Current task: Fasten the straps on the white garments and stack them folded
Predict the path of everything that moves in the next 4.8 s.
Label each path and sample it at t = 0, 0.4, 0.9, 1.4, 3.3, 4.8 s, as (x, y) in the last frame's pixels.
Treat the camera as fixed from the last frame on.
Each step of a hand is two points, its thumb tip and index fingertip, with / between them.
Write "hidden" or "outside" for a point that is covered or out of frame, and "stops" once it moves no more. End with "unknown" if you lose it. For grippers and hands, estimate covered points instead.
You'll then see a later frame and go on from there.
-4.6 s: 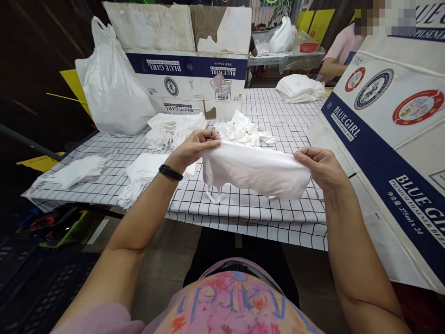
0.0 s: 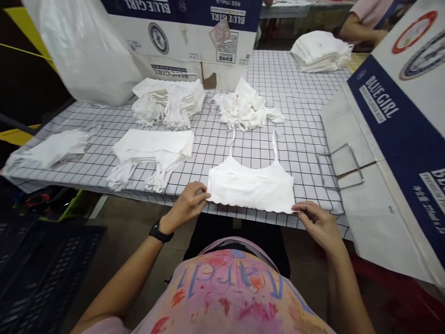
white strappy bra top: (251, 186) (251, 187) (267, 200) (244, 196) (282, 218) (255, 152)
left hand: (204, 197)/(211, 198) (204, 192)/(214, 191) (244, 183)/(250, 184) (240, 164)/(236, 140) (209, 188)/(201, 181) (263, 166)/(269, 156)
right hand: (298, 211)/(293, 211) (295, 216)/(289, 217) (245, 189)/(238, 152) (244, 168)/(247, 169) (362, 220)/(381, 216) (291, 196)/(285, 197)

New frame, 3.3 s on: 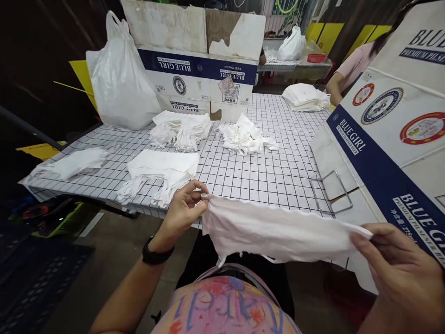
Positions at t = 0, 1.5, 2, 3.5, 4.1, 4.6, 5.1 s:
white strappy bra top: (275, 232) (253, 174) (252, 176) (256, 177) (255, 176) (257, 174) (253, 172)
left hand: (211, 202)/(205, 196) (261, 187)/(266, 178) (278, 199)/(280, 190) (280, 200)/(282, 188) (279, 199)/(282, 189) (300, 227)/(294, 227) (282, 210)/(277, 213)
right hand: (345, 237)/(361, 234) (286, 216)/(281, 218) (266, 220)/(264, 230) (314, 283)/(293, 262) (316, 260)/(297, 252) (285, 230)/(285, 245) (280, 217)/(278, 215)

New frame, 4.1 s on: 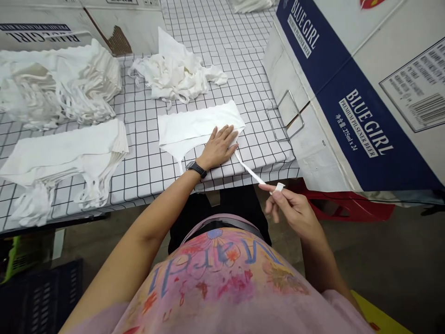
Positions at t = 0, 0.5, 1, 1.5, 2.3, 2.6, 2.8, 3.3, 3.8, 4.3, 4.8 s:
left hand: (237, 145)/(240, 132) (255, 168)/(251, 170) (238, 157)/(234, 161) (226, 138)/(225, 142) (220, 127)/(221, 132) (220, 128)/(219, 135) (218, 127)/(219, 136) (218, 126)/(218, 139) (218, 126)/(218, 139) (218, 126)/(219, 138) (188, 137)/(194, 132)
right hand: (272, 192)/(257, 190) (244, 175)/(247, 188) (237, 164)/(237, 163) (229, 143)/(230, 148) (220, 127)/(223, 135) (219, 127)/(225, 135) (220, 129)/(226, 135) (219, 129)/(228, 133) (223, 129)/(232, 133) (226, 132)/(230, 138) (226, 184)/(228, 189)

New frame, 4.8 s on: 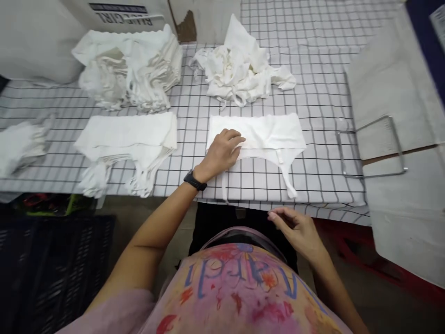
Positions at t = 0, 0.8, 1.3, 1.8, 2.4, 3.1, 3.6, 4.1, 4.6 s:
white strappy bra top: (257, 137) (254, 143) (251, 149) (252, 146) (255, 139) (255, 134) stops
left hand: (239, 147)/(246, 142) (227, 181)/(229, 173) (227, 181)/(230, 173) (228, 178)/(230, 173) (239, 148)/(240, 148) (238, 143)/(238, 147) (241, 143)/(237, 151) (240, 144)/(235, 154) (236, 143)/(235, 152)
right hand: (270, 213)/(269, 217) (248, 247)/(242, 234) (268, 273)/(255, 261) (261, 228)/(254, 217) (244, 172)/(243, 169) (243, 143)/(244, 147) (241, 142)/(242, 146) (235, 145)/(243, 153) (234, 151)/(238, 161)

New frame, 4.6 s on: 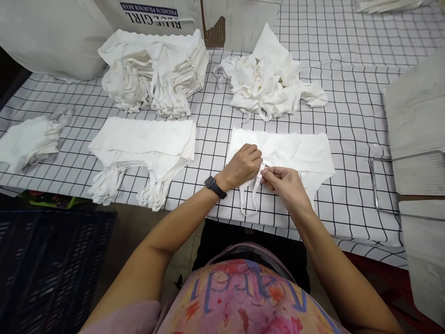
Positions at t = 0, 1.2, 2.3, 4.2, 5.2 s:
white strappy bra top: (280, 155) (280, 158) (278, 156) (81, 281) (155, 145)
left hand: (260, 160)/(256, 168) (240, 169)/(234, 147) (228, 130)/(228, 125) unknown
right hand: (259, 170)/(262, 180) (315, 192)/(319, 171) (328, 136)/(330, 139) unknown

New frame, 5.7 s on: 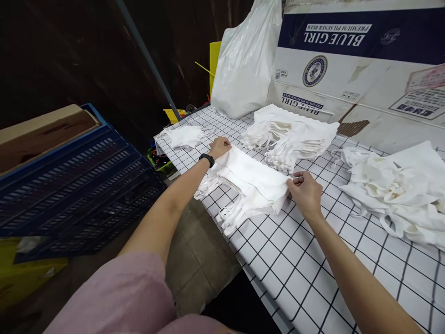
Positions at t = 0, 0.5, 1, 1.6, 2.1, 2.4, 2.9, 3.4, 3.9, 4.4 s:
white strappy bra top: (253, 177) (254, 177) (250, 177) (245, 171) stops
white strappy bra top: hidden hidden hidden hidden (383, 177) outside outside hidden outside outside
left hand: (229, 147)/(229, 148) (226, 152)/(228, 146) (225, 153)/(228, 148) (303, 212)/(310, 209) (393, 202)/(396, 194) outside/(411, 201) outside unknown
right hand: (288, 180)/(292, 177) (294, 182)/(296, 180) (285, 190)/(280, 180) (337, 251)/(338, 227) outside/(436, 296) outside/(438, 306) outside/(412, 327) unknown

